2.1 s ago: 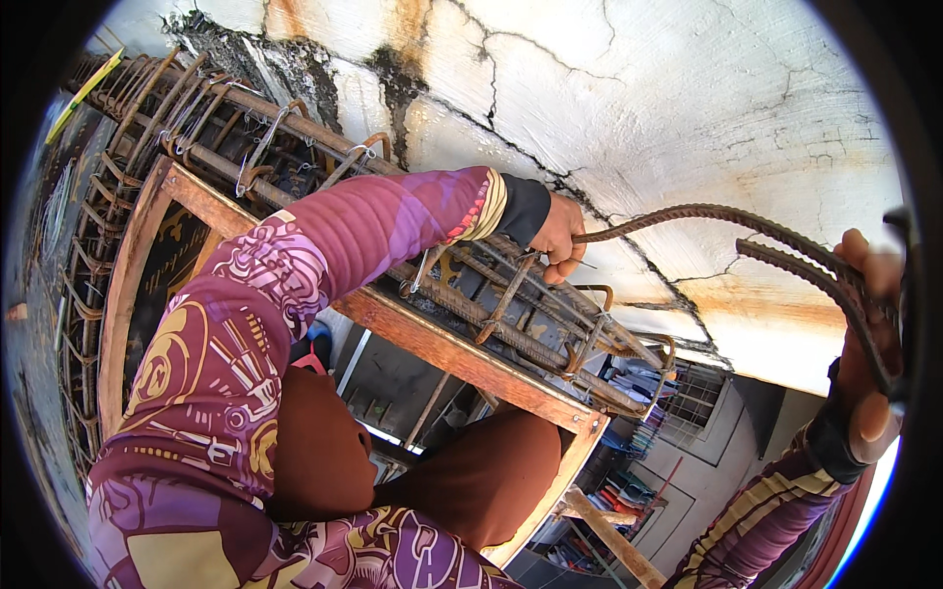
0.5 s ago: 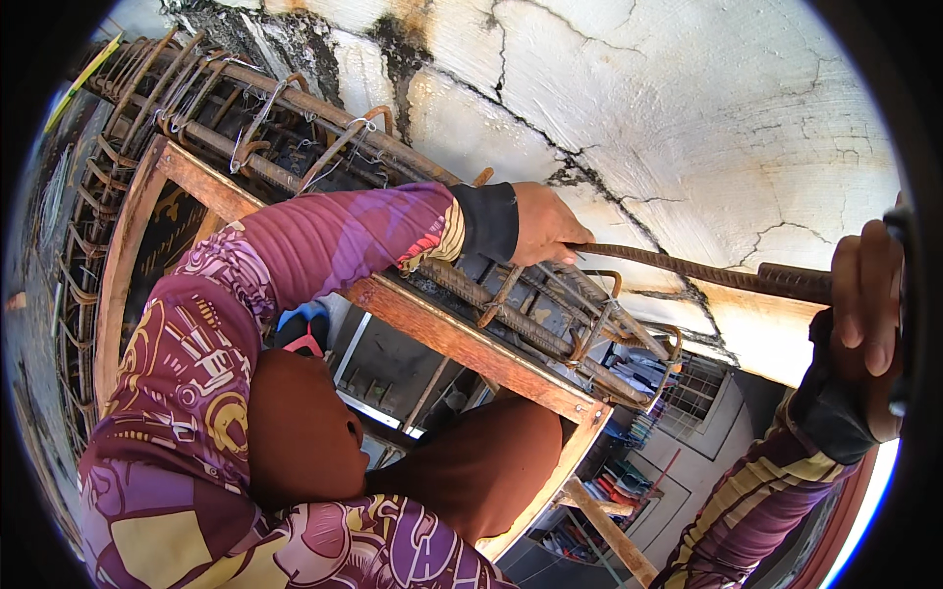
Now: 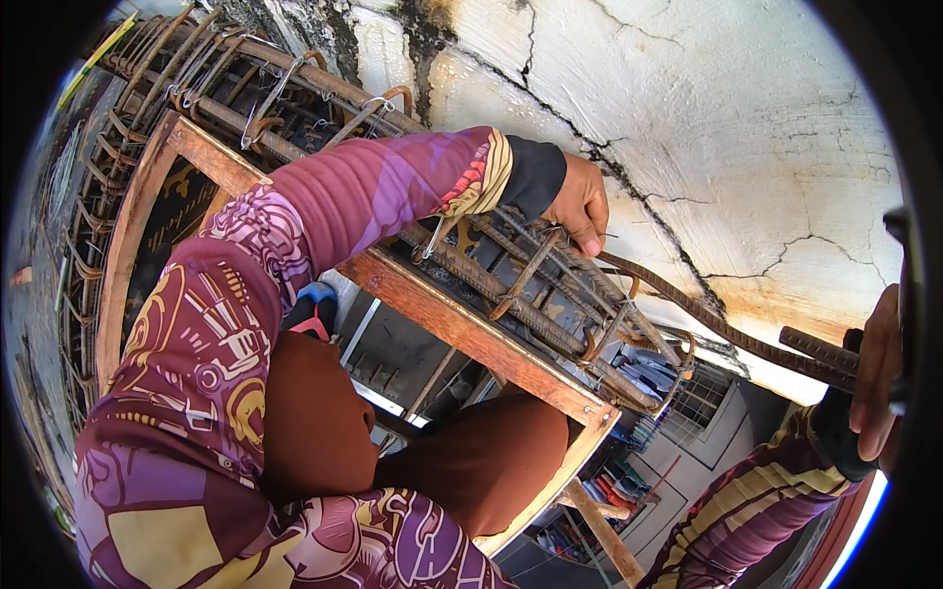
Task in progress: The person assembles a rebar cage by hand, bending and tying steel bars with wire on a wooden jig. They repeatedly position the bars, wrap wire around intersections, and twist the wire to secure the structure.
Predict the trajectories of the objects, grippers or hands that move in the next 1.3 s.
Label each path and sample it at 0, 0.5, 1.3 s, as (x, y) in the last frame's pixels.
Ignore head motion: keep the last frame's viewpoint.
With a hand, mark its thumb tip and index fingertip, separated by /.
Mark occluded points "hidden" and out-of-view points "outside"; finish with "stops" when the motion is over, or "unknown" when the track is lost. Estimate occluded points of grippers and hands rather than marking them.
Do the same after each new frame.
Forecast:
short twisted tie wire: (607, 236) (574, 227) (580, 209)
left hand: (593, 259)/(593, 251) (576, 253)/(578, 221) (570, 269)/(570, 211)

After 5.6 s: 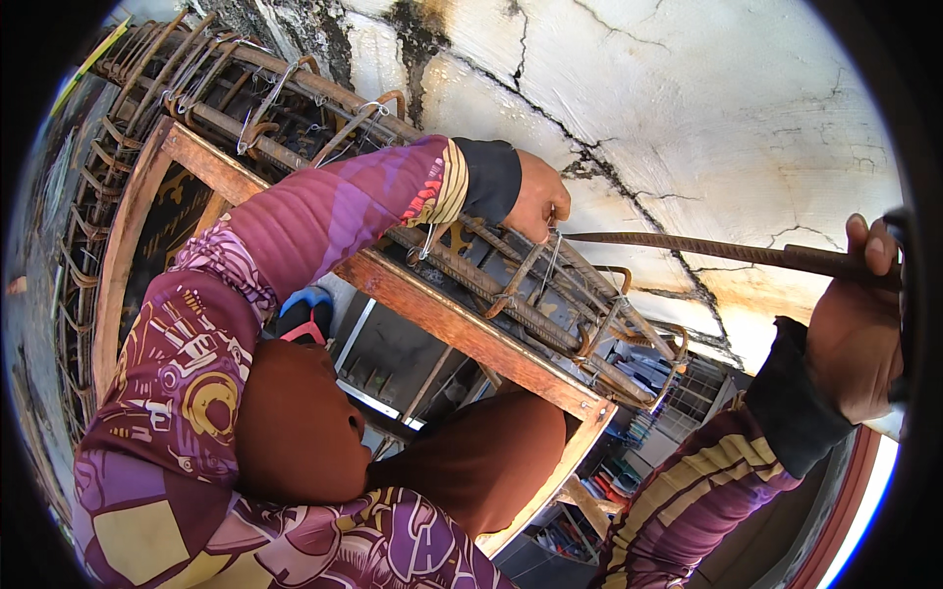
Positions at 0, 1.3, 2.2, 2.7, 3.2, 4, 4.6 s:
bent rebar tying hook: (744, 253) (697, 528) (538, 494) hidden hidden hidden hidden
short twisted tie wire: (554, 239) (544, 235) (539, 225) (536, 219) (537, 218) hidden hidden
left hand: (538, 240)/(554, 218) (536, 264)/(545, 206) (526, 239)/(541, 195) (539, 243)/(538, 196) (539, 237)/(544, 189) (85, 173)/(81, 165) (62, 219)/(50, 201)

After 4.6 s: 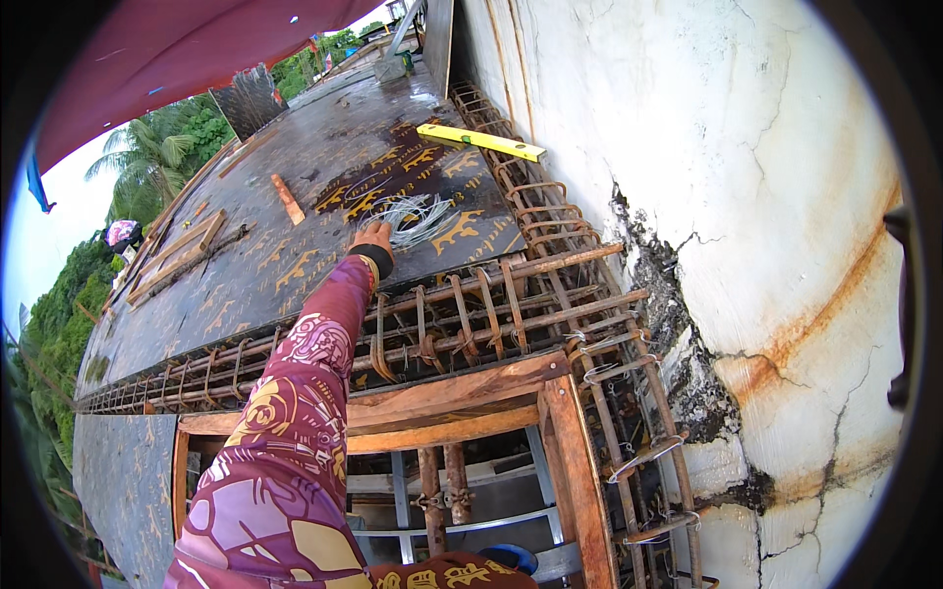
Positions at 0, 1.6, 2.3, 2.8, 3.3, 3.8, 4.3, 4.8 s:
length of silver tie wire: hidden hidden hidden (403, 167) (616, 208) outside outside outside
left hand: (385, 255)/(386, 224) (420, 254)/(426, 235) (421, 225)/(414, 218) (398, 175)/(389, 177) (601, 209)/(586, 189) outside unknown

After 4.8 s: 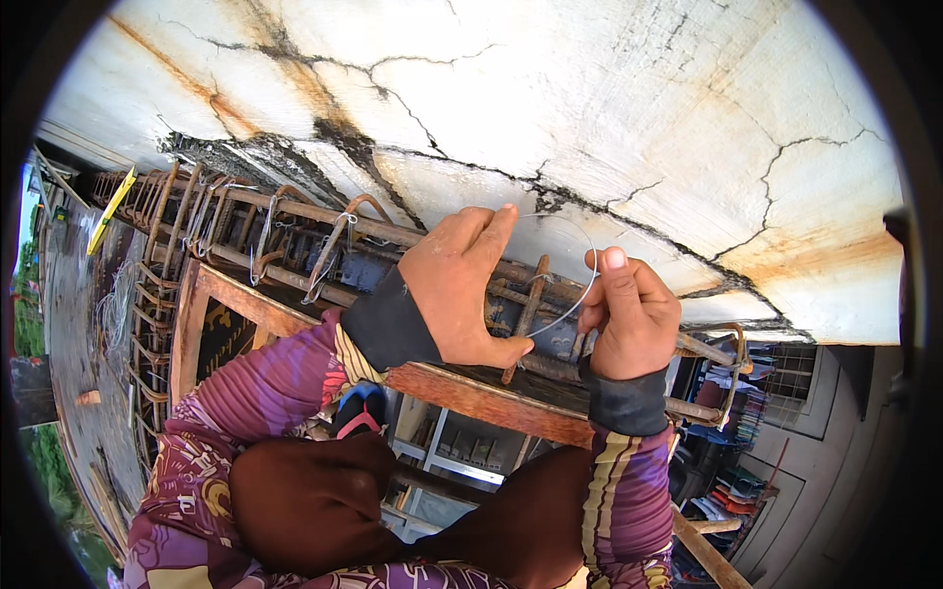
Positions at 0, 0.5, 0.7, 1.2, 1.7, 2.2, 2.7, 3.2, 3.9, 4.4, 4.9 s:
length of silver tie wire: (575, 306) (600, 291) (609, 312) (640, 295) (636, 294) (612, 335) (599, 351) (624, 322) (612, 300) (627, 298) (642, 305)
left hand: (520, 341)/(513, 206) (512, 369)/(523, 237) (516, 372)/(539, 255) (531, 362)/(552, 276) (517, 352)/(534, 324) (531, 374)/(552, 344) (529, 381)/(557, 353) (543, 324)/(571, 300) (536, 284)/(563, 278) (571, 290)/(574, 284) (612, 333)/(604, 351)
right hand: (616, 250)/(589, 263) (675, 293)/(607, 240) (677, 288)/(595, 258) (714, 287)/(634, 281) (705, 276)/(627, 286) (726, 290)/(654, 309) (713, 265)/(666, 314) (777, 289)/(719, 328) (672, 332)/(679, 328) (699, 319)/(688, 315) (697, 280)/(712, 287)

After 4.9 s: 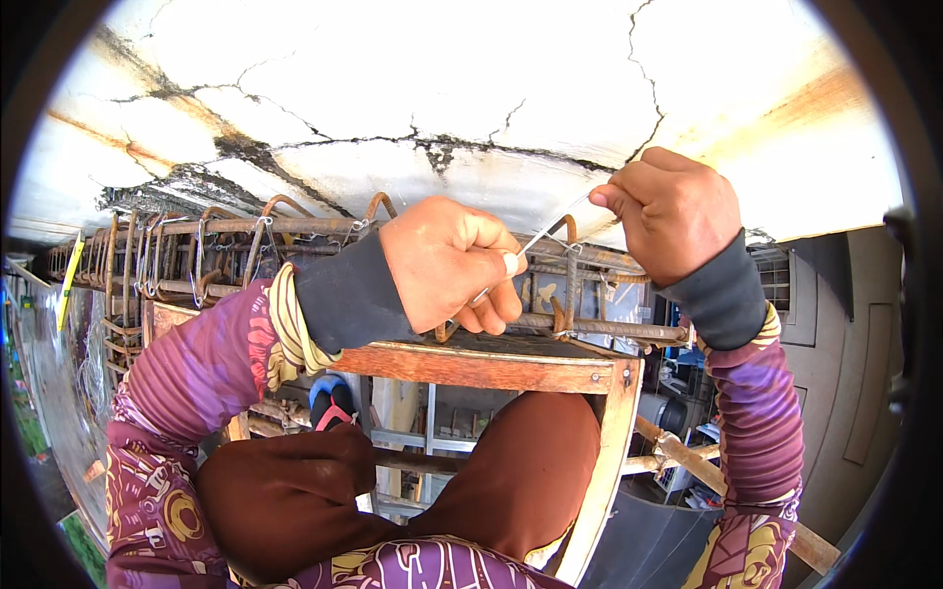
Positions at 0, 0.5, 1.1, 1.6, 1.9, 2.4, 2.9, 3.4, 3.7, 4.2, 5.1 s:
length of silver tie wire: (548, 228) (528, 270) (510, 268) hidden hidden hidden hidden hidden hidden hidden hidden
left hand: (518, 262)/(519, 283) (464, 290)/(458, 284) (468, 292)/(457, 285) (477, 260)/(469, 259) (463, 255)/(459, 251) (474, 248)/(471, 250) (513, 248)/(505, 258) (505, 262)/(501, 263) (499, 253)/(495, 260) (477, 253)/(480, 252) (507, 245)/(494, 254)
right hand: (607, 191)/(627, 195) (639, 331)/(652, 318) (624, 369)/(626, 366) (618, 375)/(624, 373) (620, 374)/(624, 370) (622, 376)/(627, 369) (628, 376)/(630, 372) (638, 389)/(624, 387) (615, 336)/(600, 331) (549, 284)/(555, 280) (537, 259)/(532, 270)

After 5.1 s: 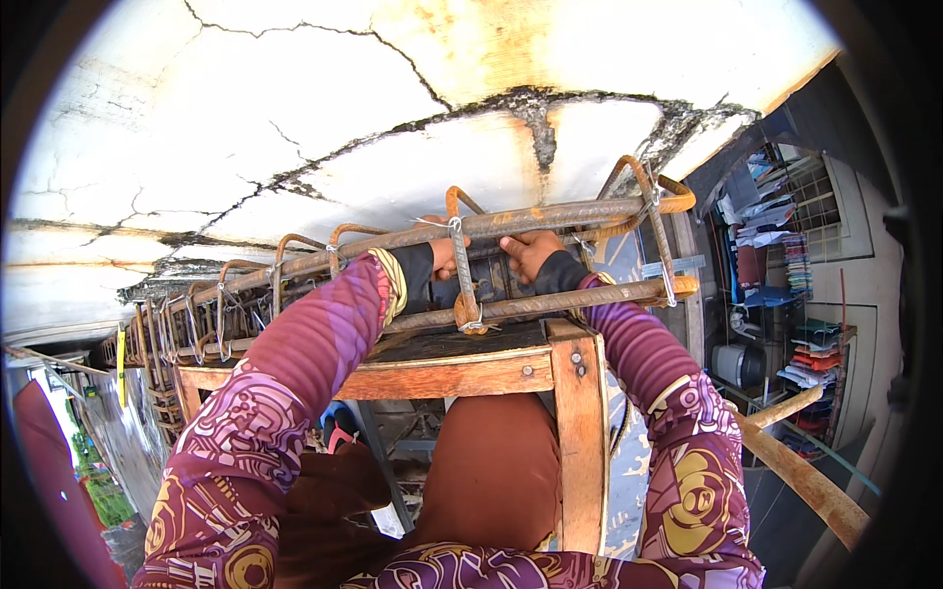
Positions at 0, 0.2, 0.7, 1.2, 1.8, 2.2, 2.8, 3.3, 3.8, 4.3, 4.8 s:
bent rebar tying hook: (622, 424) (622, 424) (622, 424) (622, 424) (622, 424) (622, 424) (625, 402) (647, 425) (609, 344) (603, 342) (599, 334)
left hand: (466, 234)/(463, 247) (463, 233)/(464, 246) (459, 226)/(462, 236) (470, 232)/(476, 246) (485, 252)/(484, 262) (489, 250)/(485, 261) (481, 249)/(482, 255) (484, 250)/(486, 258) (486, 253)/(487, 259) (492, 259)/(495, 260) (497, 259)/(500, 261)
right hand: (501, 239)/(504, 252) (501, 239)/(500, 248) (503, 245)/(508, 254) (495, 250)/(502, 258) (492, 249)/(493, 265) (551, 265)/(535, 253) (594, 456)/(617, 452) (643, 503)/(641, 501) (621, 395)/(618, 404) (620, 391)/(619, 408) (615, 385)/(614, 403)

